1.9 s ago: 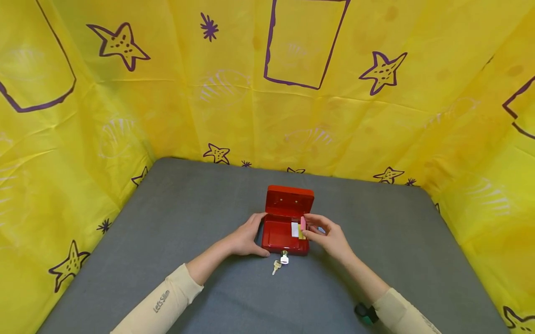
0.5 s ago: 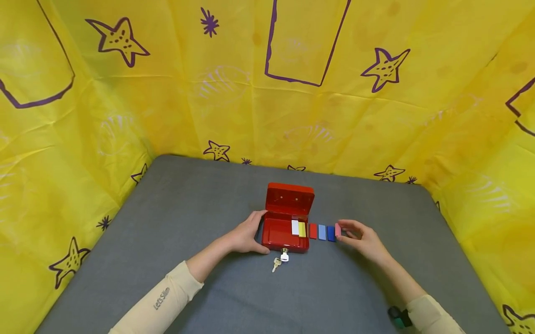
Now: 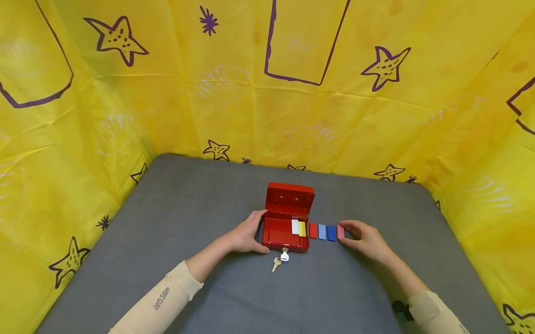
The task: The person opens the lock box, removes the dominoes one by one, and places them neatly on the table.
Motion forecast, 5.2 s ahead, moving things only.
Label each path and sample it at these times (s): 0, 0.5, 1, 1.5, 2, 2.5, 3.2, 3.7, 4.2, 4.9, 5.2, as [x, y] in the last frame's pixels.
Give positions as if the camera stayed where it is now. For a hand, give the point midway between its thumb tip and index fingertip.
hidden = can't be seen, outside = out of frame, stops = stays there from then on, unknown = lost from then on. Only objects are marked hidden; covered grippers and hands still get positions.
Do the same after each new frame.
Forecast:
right hand: [338, 234] [337, 235] [337, 235] [337, 234] [337, 229] [334, 223] [321, 221] [305, 221] [293, 224] [287, 233] [288, 234]

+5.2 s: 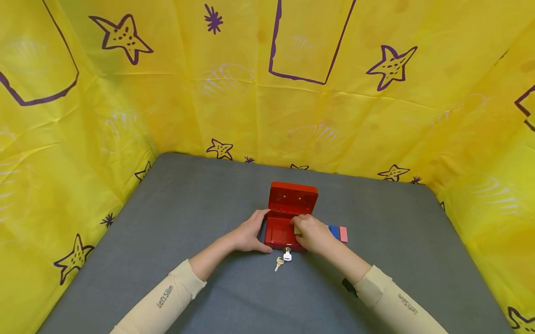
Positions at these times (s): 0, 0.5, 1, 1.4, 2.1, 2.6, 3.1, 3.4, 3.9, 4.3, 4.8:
white domino: [297, 229] [296, 229] [294, 228] [293, 229] [293, 230] [291, 228] [294, 225] [296, 223] [303, 221] [313, 223] [334, 227]
right hand: [291, 233] [288, 233] [287, 231] [288, 233] [288, 232] [288, 231] [291, 227] [293, 225] [301, 222] [312, 224] [333, 229]

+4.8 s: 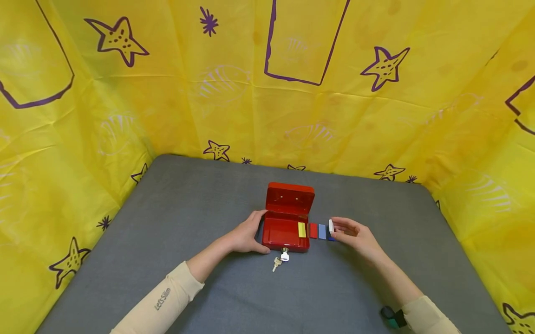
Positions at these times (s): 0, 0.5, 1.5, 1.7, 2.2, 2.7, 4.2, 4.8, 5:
white domino: [331, 226] [344, 231] [349, 234] stops
right hand: [330, 228] [344, 232] [347, 237] [347, 237] [345, 233] [343, 229] [307, 224] [294, 229] [292, 231]

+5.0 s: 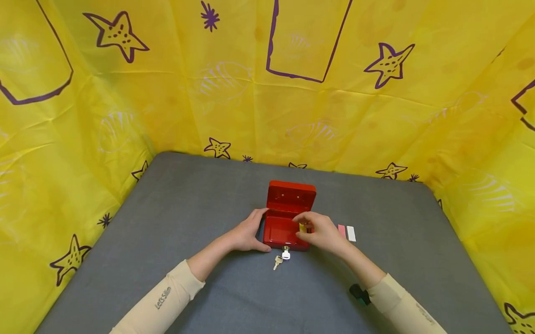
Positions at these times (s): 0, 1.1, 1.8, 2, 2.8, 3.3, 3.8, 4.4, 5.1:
yellow domino: [303, 228] hidden [294, 229] [293, 228] [292, 228] [290, 229] [291, 226] [296, 223] [311, 221]
right hand: [293, 230] [294, 232] [286, 229] [284, 229] [286, 232] [286, 231] [288, 228] [293, 226] [309, 223]

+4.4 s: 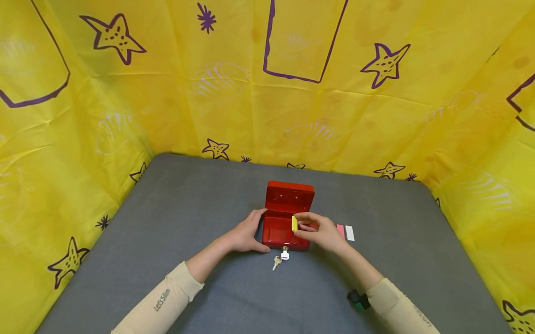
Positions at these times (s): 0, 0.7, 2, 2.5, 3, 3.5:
yellow domino: [294, 224] [310, 221] [358, 230] [359, 233] [359, 234] hidden
right hand: [292, 226] [308, 223] [357, 232] [358, 236] [357, 237] unknown

